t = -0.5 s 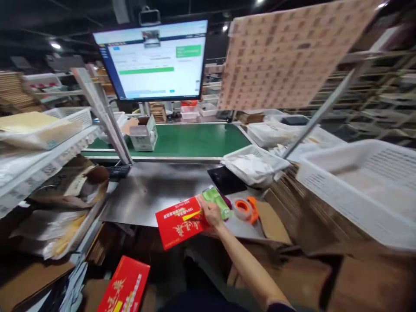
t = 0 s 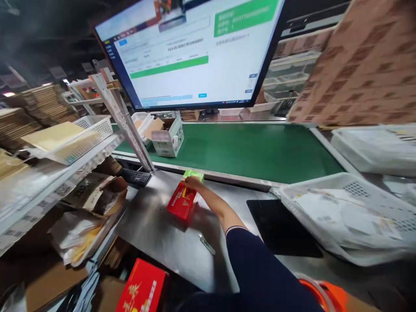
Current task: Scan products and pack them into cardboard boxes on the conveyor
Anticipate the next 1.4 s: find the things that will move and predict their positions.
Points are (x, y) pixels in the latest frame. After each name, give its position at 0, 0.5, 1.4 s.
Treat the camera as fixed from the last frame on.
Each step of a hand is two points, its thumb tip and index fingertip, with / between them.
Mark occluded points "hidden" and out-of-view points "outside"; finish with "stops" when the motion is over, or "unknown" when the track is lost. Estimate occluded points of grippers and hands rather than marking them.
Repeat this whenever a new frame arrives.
red juice carton with yellow handle: (185, 197) (187, 185) (187, 185)
right hand: (180, 180)/(184, 184) (233, 245)/(237, 238) (238, 259)/(245, 249)

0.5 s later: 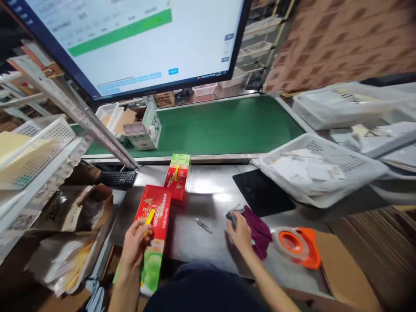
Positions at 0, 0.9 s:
right hand: (229, 220)/(231, 213) (234, 231)/(239, 221)

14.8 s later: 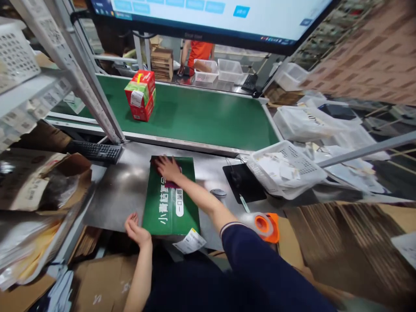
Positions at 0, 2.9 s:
dark green juice box: (171, 199) (176, 192)
purple cloth: (166, 173) (207, 184)
left hand: (130, 220)/(133, 215) (167, 226)/(153, 215)

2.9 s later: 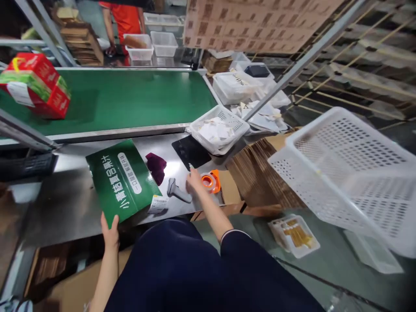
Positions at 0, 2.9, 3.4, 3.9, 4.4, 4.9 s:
small utility knife: hidden (102, 148) hidden hidden hidden (139, 174)
left hand: (117, 214)/(106, 209) (119, 208)/(109, 199) (119, 208)/(110, 200) (118, 208)/(110, 199) (118, 209)/(108, 199) (121, 217)/(106, 199)

